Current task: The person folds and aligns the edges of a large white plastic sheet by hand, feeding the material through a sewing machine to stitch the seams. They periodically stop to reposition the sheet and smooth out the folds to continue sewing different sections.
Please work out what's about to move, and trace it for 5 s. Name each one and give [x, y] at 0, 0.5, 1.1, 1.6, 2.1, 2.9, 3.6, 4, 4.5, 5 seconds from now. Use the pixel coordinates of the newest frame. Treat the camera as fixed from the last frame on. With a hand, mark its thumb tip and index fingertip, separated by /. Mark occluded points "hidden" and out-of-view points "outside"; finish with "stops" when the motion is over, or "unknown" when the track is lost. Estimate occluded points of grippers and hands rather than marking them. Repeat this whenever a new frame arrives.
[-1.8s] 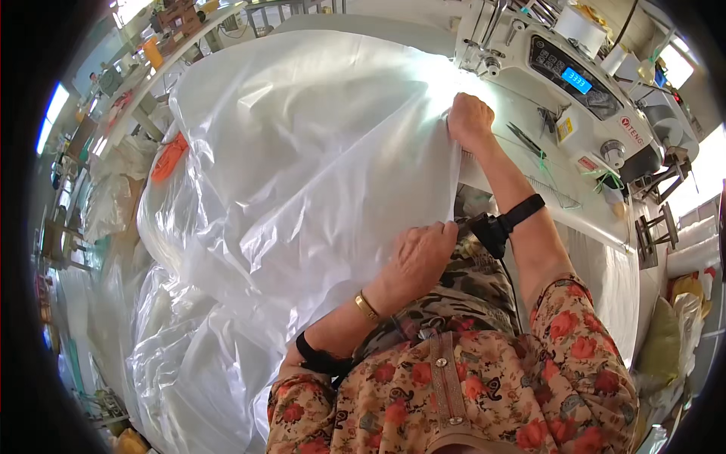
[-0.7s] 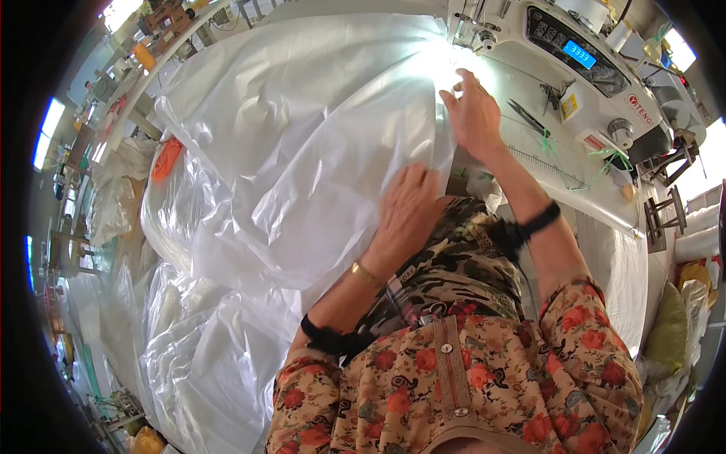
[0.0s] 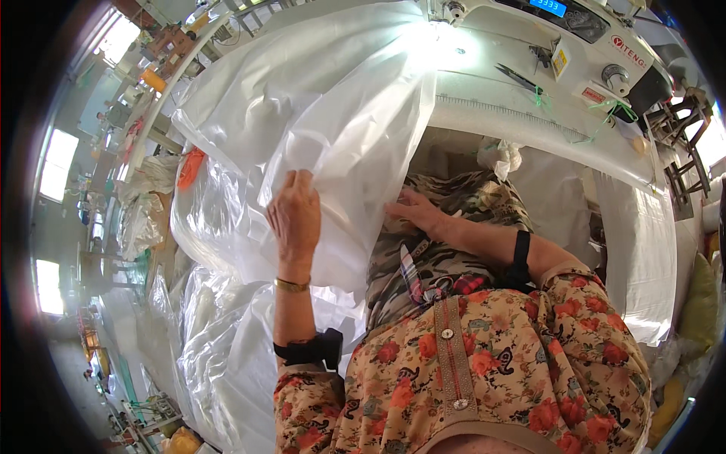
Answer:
large white plastic sheet: [318, 148] [321, 151] [338, 174] [333, 170] [341, 165] [351, 168] [356, 157] [344, 171] [326, 184] [332, 172]
left hand: [307, 190]/[308, 183] [305, 180]/[306, 177] [307, 186]/[301, 180] [313, 184]/[301, 180] [322, 175]/[300, 174] [407, 233]/[402, 233] [408, 224]/[407, 230] [419, 222]/[410, 226] [436, 225]/[429, 228] [410, 225]/[401, 233]
right hand: [385, 207]/[385, 200] [378, 216]/[374, 223] [504, 200]/[511, 204] [376, 208]/[374, 186] [380, 216]/[385, 226] [416, 249]/[425, 249] [414, 274]/[417, 263] [490, 211]/[499, 207] [447, 253]/[455, 247] [434, 241]/[434, 231]

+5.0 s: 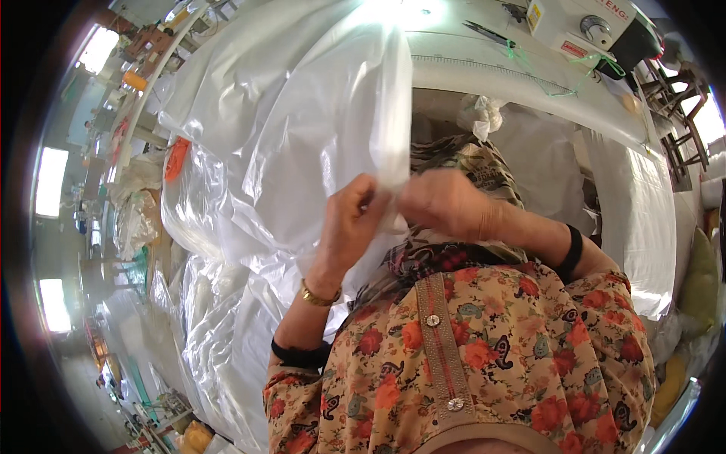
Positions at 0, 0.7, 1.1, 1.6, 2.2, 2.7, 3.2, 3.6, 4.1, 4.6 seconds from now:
large white plastic sheet: [301, 142] [293, 112] [294, 133] [311, 154] [306, 147] [300, 143] [299, 131] [296, 128] [296, 117] [278, 120]
left hand: [383, 191]/[375, 201] [376, 210]/[377, 209] [389, 206]/[385, 207] [424, 201]/[426, 196] [433, 214]/[435, 213] [417, 190]/[422, 183] [419, 181]/[425, 171] [417, 151]/[423, 141] [402, 123]/[407, 114] [377, 130]/[371, 100]
right hand: [410, 208]/[410, 197] [364, 147]/[364, 142] [405, 40]/[423, 43] [417, 31]/[421, 29] [429, 47]/[425, 45] [419, 35]/[417, 33] [423, 43]/[421, 43] [420, 35]/[425, 37] [415, 31]/[415, 32] [432, 84]/[430, 78]

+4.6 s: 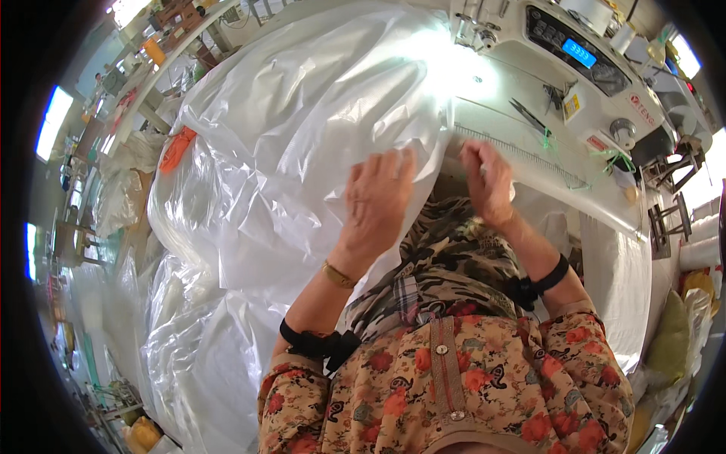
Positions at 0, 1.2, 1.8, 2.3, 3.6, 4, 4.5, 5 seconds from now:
large white plastic sheet: [312, 153] [316, 150] [342, 168] [335, 176] [354, 182] [348, 191] [343, 196] [358, 174]
left hand: [408, 187]/[411, 158] [355, 232]/[352, 221] [250, 187]/[254, 175] [299, 178]/[293, 159] [432, 252]/[443, 223] [415, 257]/[411, 243] [416, 247]/[416, 231] [412, 254]/[413, 252]
right hand: [465, 153]/[464, 146] [381, 206]/[385, 209] [474, 218]/[470, 226] [421, 192]/[417, 181] [436, 247]/[428, 253] [456, 255]/[457, 263] [440, 251]/[441, 253] [426, 265]/[437, 260]

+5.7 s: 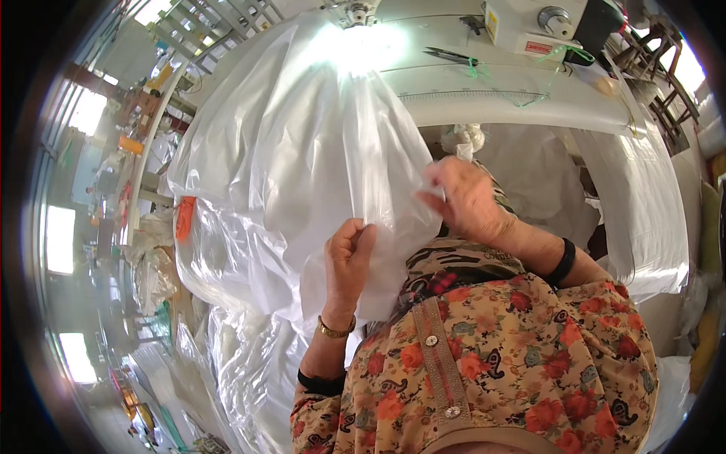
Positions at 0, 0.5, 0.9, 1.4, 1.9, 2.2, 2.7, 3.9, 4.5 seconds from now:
large white plastic sheet: [306, 170] [289, 194] [285, 183] [286, 175] [265, 156] [278, 157] [277, 184] [282, 160] [276, 162]
left hand: [371, 226]/[372, 243] [358, 225]/[355, 230] [382, 229]/[381, 229] [369, 226]/[362, 242] [317, 195]/[307, 203] [366, 236]/[363, 241] [386, 227]/[377, 234] [393, 211]/[387, 215] [388, 191]/[382, 193]
right hand: [422, 193]/[432, 177] [434, 203]/[444, 208] [392, 250]/[400, 240] [389, 258]/[386, 244] [310, 207]/[303, 202] [336, 209]/[325, 206] [372, 69]/[378, 67] [378, 84]/[378, 83] [381, 88]/[380, 85]

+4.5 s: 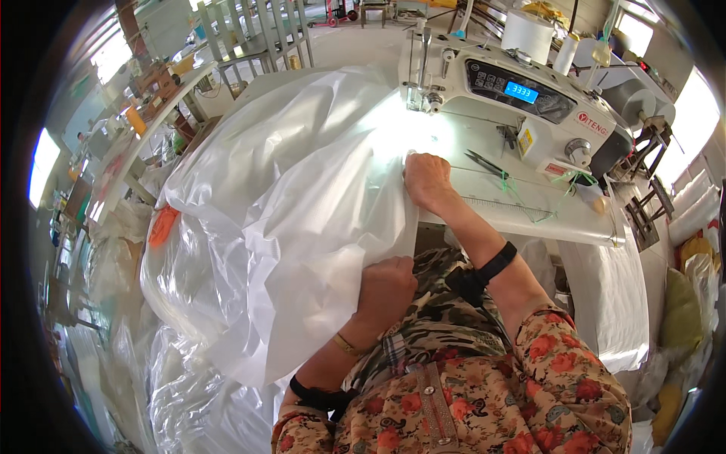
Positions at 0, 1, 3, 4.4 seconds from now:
large white plastic sheet: [301, 216] [303, 213] [362, 262] [272, 218]
left hand: [409, 276]/[404, 276] [411, 228]/[405, 233] [323, 279]/[312, 262] [207, 268]/[206, 243]
right hand: [415, 175]/[414, 171] [425, 161]/[431, 150] [513, 262]/[492, 258] [412, 270]/[396, 260]

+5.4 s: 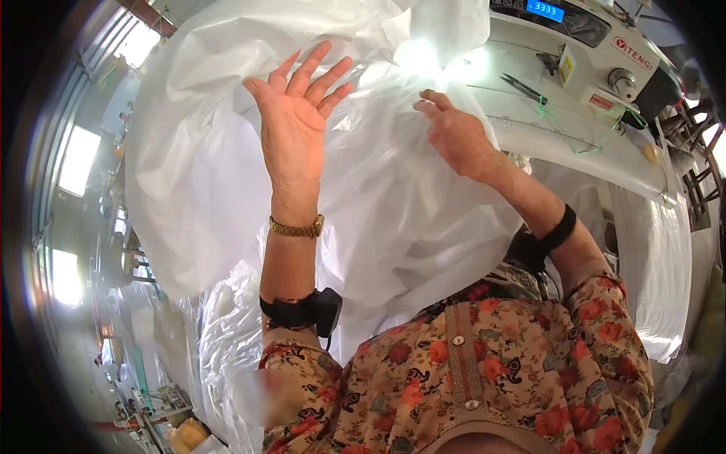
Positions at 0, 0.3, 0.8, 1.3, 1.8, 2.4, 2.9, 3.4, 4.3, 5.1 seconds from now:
large white plastic sheet: [340, 159] [340, 148] [351, 172] [364, 158] [363, 151] [378, 157] [378, 158] [368, 171] [371, 176] [363, 173]
left hand: [241, 79]/[303, 46] [254, 47]/[274, 40] [309, 164]/[315, 124] [428, 234]/[366, 211] [350, 206]/[345, 200] [369, 104]/[327, 100] [441, 171]/[421, 176] [459, 188]/[452, 193] [444, 194]/[431, 195] [440, 183]/[445, 192]
right hand: [433, 126]/[422, 107] [411, 155]/[410, 152] [510, 256]/[496, 256] [465, 272]/[460, 261] [480, 267]/[469, 254] [469, 217]/[471, 204] [500, 195]/[510, 177] [478, 208]/[468, 187] [456, 245]/[458, 241] [431, 268]/[437, 260]

